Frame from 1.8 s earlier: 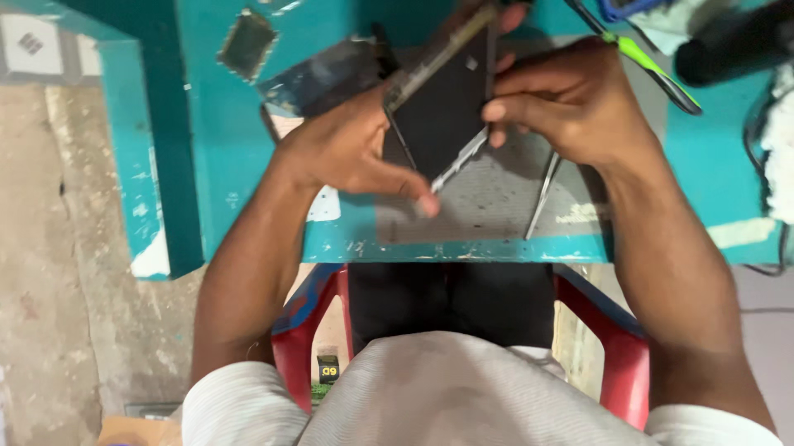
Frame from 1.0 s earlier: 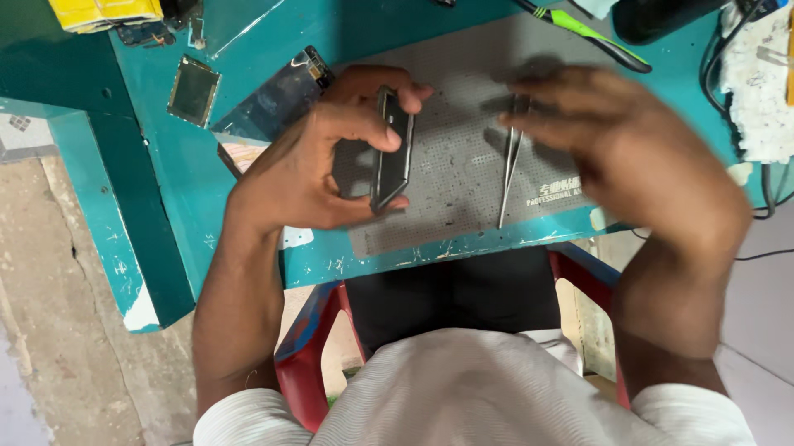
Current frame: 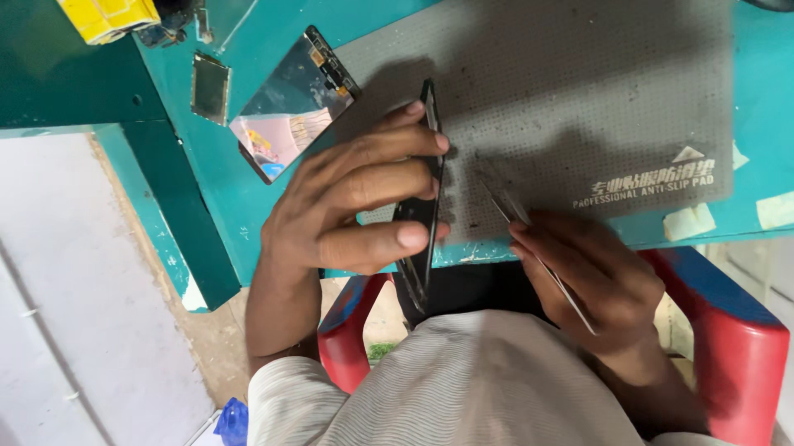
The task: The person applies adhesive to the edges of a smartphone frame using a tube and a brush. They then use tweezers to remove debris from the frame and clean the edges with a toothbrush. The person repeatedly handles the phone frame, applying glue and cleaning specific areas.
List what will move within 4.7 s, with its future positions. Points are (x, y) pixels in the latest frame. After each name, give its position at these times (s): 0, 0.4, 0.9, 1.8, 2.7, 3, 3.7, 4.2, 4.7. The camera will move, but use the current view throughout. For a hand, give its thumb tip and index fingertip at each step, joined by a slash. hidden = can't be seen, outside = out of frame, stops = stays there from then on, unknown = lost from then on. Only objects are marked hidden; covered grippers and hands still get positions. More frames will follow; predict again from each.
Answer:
black smartphone frame: (421, 204) (429, 201) (436, 204) (442, 207) (418, 204) (403, 198) (392, 188) (393, 191) (386, 177)
metal tweezers: (540, 258) (530, 247) (516, 238) (501, 242) (494, 239) (498, 240) (510, 239) (508, 234) (514, 230)
left hand: (459, 233)/(428, 227) (448, 235)/(427, 227) (453, 232)/(422, 234) (451, 234)/(424, 246) (425, 238)/(391, 222) (436, 236)/(372, 199) (423, 233)/(366, 196) (427, 236)/(364, 202) (424, 223)/(359, 169)
right hand: (518, 244)/(522, 226) (509, 234)/(519, 213) (498, 223)/(510, 202) (488, 224)/(495, 206) (477, 224)/(490, 207) (480, 221)/(491, 202) (489, 224)/(494, 202) (486, 220)/(491, 198) (494, 220)/(494, 196)

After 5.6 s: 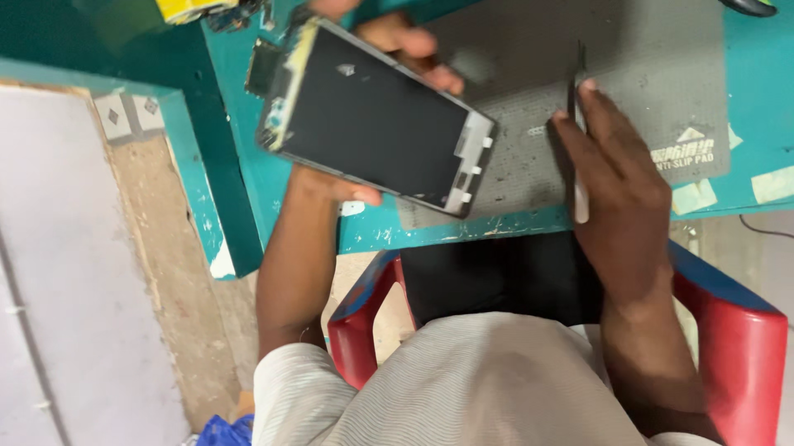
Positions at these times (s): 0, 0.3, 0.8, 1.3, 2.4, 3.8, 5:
black smartphone frame: (378, 118) (376, 99) (395, 113) (410, 115) (406, 85) (465, 134) (475, 132)
metal tweezers: (579, 136) (574, 116) (574, 116) (574, 116) (574, 116) (616, 161) (672, 153)
left hand: (386, 199)/(383, 36) (386, 174)/(396, 31) (415, 176)/(412, 58) (413, 177)/(414, 61) (450, 170)/(393, 64) (426, 220)/(465, 175) (450, 215)/(464, 195)
right hand: (573, 155)/(560, 119) (535, 189)/(542, 163) (469, 207)/(479, 199) (477, 211)/(486, 204) (553, 144)/(592, 103) (606, 157)/(616, 145) (649, 166)/(663, 121)

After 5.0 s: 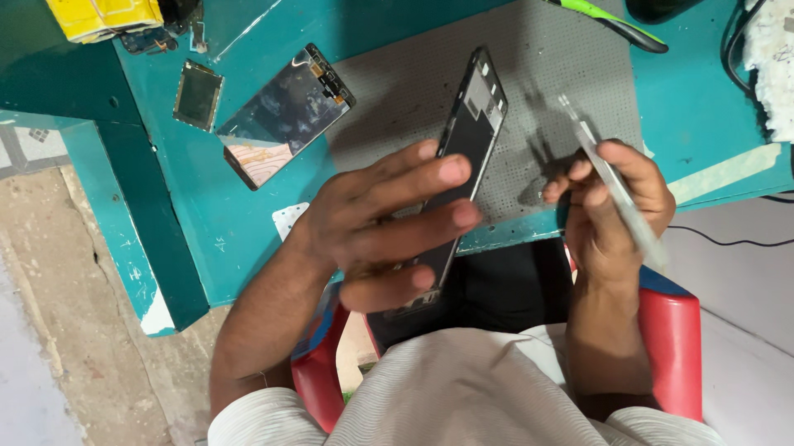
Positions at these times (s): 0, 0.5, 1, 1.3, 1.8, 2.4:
black smartphone frame: (459, 171) (472, 137) (448, 166) (445, 165) (429, 223) (416, 238)
metal tweezers: (610, 181) (528, 235) (503, 247) (502, 243) (628, 189) (521, 155)
left hand: (436, 251)/(456, 234) (477, 189)/(497, 180) (455, 258)/(469, 73) (454, 257)/(460, 80) (456, 295)/(421, 162) (447, 315)/(407, 181)
right hand: (596, 193)/(603, 154) (475, 233)/(499, 214) (453, 238)/(463, 232) (450, 252)/(461, 234) (538, 168)/(522, 122) (459, 155)/(448, 132)

